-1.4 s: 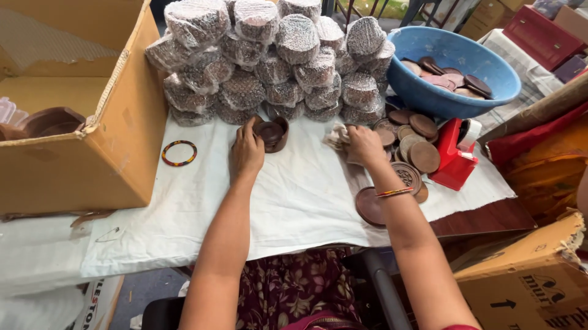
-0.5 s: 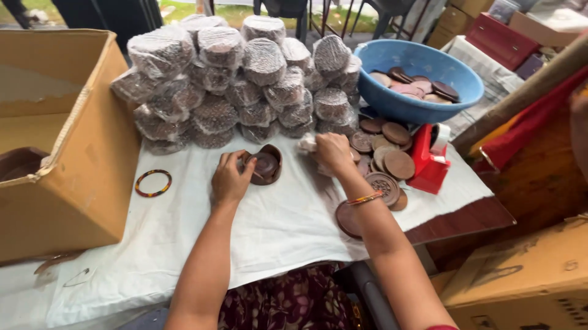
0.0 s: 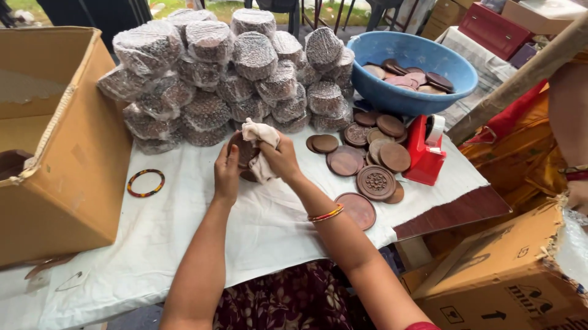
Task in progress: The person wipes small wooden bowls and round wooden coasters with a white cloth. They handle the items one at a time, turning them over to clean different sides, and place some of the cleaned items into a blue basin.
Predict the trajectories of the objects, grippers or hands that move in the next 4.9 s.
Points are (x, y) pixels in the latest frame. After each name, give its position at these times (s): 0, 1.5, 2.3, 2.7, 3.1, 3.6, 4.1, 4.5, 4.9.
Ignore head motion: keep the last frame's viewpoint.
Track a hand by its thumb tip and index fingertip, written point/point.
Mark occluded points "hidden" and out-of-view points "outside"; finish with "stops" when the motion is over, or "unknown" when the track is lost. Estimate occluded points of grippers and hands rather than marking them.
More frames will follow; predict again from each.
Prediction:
white cloth: (260, 145) (281, 136) (258, 150) (285, 143) (246, 157) (257, 158) (291, 143) (273, 155) (263, 162)
small wooden coaster: (242, 149) (270, 160) (260, 168) (281, 170) (280, 168) (280, 167) (279, 165) (265, 168) (264, 163)
left hand: (236, 147)/(239, 136) (238, 147)/(273, 135) (244, 151)/(262, 138) (269, 156)/(286, 151) (229, 150)/(261, 134) (244, 148)/(265, 134) (269, 154)/(281, 143) (255, 152)/(258, 137) (248, 156)/(265, 145)
right hand: (258, 145)/(253, 132) (282, 143)/(284, 126) (269, 158)/(263, 139) (285, 139)/(282, 134) (249, 169)/(246, 144) (263, 162)/(265, 135) (295, 136)/(292, 127) (269, 157)/(272, 143) (264, 161)/(262, 140)

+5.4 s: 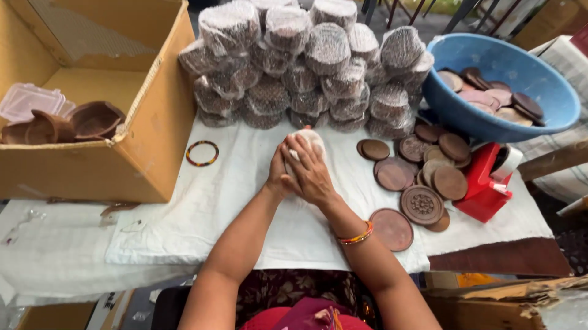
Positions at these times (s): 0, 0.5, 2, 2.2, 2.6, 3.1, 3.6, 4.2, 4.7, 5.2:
white cloth: (307, 145) (323, 143) (307, 150) (310, 148) (319, 161) (307, 154) (311, 157) (335, 139) (302, 139) (321, 145)
left hand: (285, 140)/(305, 129) (290, 132)/(311, 124) (270, 141)/(305, 140) (284, 145)/(311, 144) (297, 136)/(300, 123) (279, 134)/(313, 133) (275, 133)/(310, 128) (274, 131)/(307, 126) (277, 135)/(312, 134) (283, 135)/(314, 133)
right hand: (286, 170)/(286, 146) (314, 154)/(319, 137) (283, 172)/(282, 148) (295, 158)/(294, 139) (321, 151)/(325, 142) (294, 159)/(295, 136) (316, 150)/(314, 133) (331, 151)/(322, 142) (292, 151)/(295, 130) (291, 161)/(297, 136)

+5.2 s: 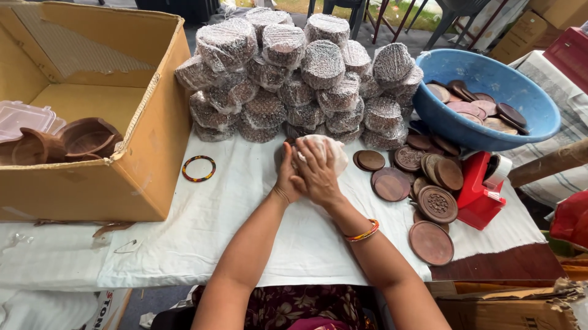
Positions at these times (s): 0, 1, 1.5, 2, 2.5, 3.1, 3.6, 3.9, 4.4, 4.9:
white cloth: (326, 152) (320, 156) (315, 148) (319, 157) (323, 150) (316, 165) (308, 163) stops
small wooden coaster: hidden hidden (294, 147) (309, 159) (308, 162) (307, 166) hidden hidden hidden hidden
left hand: (287, 143)/(317, 140) (294, 143)/(311, 134) (279, 138)/(291, 123) (299, 146)/(316, 138) (295, 147)/(315, 144) (311, 150)/(313, 154) (300, 144)/(300, 147) (302, 141)/(299, 151) (299, 133)/(300, 146) (296, 137)/(299, 146)
right hand: (297, 169)/(301, 143) (308, 171)/(310, 162) (300, 168)/(300, 152) (319, 154)/(323, 134) (301, 168)/(297, 148) (319, 152)/(322, 148) (317, 149)/(318, 142) (312, 155)/(310, 148) (315, 149)/(315, 138) (319, 148)/(315, 141)

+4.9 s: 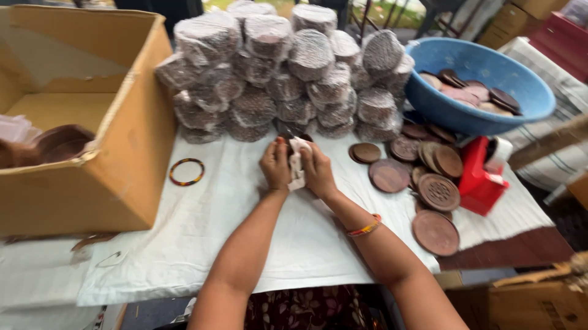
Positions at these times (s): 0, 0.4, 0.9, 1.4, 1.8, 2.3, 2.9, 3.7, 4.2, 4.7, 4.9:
white cloth: (297, 163) (313, 153) (309, 153) (308, 156) (307, 162) (316, 158) (301, 169) (304, 167) (318, 146) (316, 144) (323, 134)
small wooden coaster: hidden hidden hidden (292, 153) (292, 158) (300, 162) (287, 148) (293, 147) (303, 148) stops
left hand: (282, 140)/(286, 148) (303, 144)/(301, 147) (302, 148)/(294, 143) (287, 148)/(303, 140) (292, 146)/(299, 143) (304, 148)/(303, 151) (276, 140)/(275, 139) (287, 144)/(281, 139) (310, 150)/(300, 148) (276, 135)/(305, 128) (292, 136)/(316, 132)
right hand: (305, 148)/(301, 142) (321, 141)/(315, 142) (303, 153)/(312, 141) (301, 149)/(316, 143) (296, 166)/(306, 139) (311, 147)/(311, 148) (301, 151)/(295, 149) (304, 153)/(303, 150) (316, 146)/(320, 131) (288, 169)/(282, 143) (299, 152)/(298, 131)

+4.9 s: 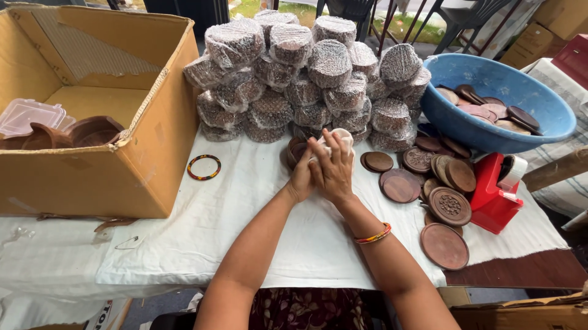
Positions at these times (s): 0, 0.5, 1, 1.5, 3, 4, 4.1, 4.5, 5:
white cloth: (338, 143) (344, 148) (334, 149) (348, 149) (338, 145) (334, 164) (338, 164) (324, 172) (318, 156)
small wooden coaster: (320, 156) (322, 157) (328, 161) (334, 165) hidden (325, 168) (325, 163) (316, 157) (309, 152)
left hand: (308, 142)/(332, 141) (327, 155)/(323, 147) (301, 142)/(323, 140) (336, 163)/(343, 152) (307, 147)/(332, 145) (319, 150)/(339, 154) (329, 155)/(339, 151) (310, 145)/(310, 135) (295, 141)/(325, 140)
right hand: (314, 159)/(314, 138) (352, 140)/(343, 136) (305, 175)/(303, 148) (356, 142)/(354, 140) (326, 154)/(325, 141) (337, 147)/(337, 141) (344, 144)/(340, 140) (328, 152)/(332, 145) (313, 161)/(313, 139)

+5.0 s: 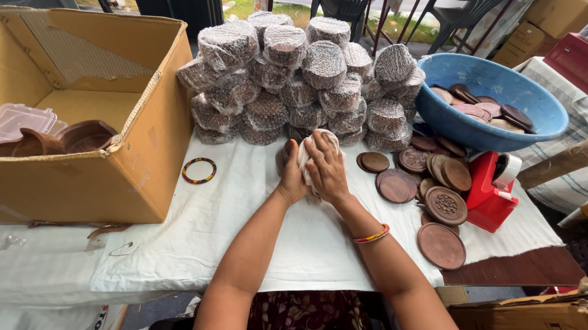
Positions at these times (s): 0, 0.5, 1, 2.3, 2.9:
white cloth: (314, 156) (316, 153) (305, 157) (311, 160) (377, 155)
small wooden coaster: (306, 152) (299, 148) (293, 144) (305, 140) (305, 157)
dark wooden bowl-shaped coaster holder: (286, 156) (286, 156) hidden hidden (303, 162)
left hand: (292, 141)/(321, 139) (304, 146)/(321, 147) (280, 138)/(299, 136) (289, 138)/(299, 132) (303, 148)/(291, 133)
right hand: (310, 160)/(309, 139) (314, 159)/(316, 148) (302, 174)/(302, 148) (304, 165)/(308, 162) (321, 158)/(318, 143)

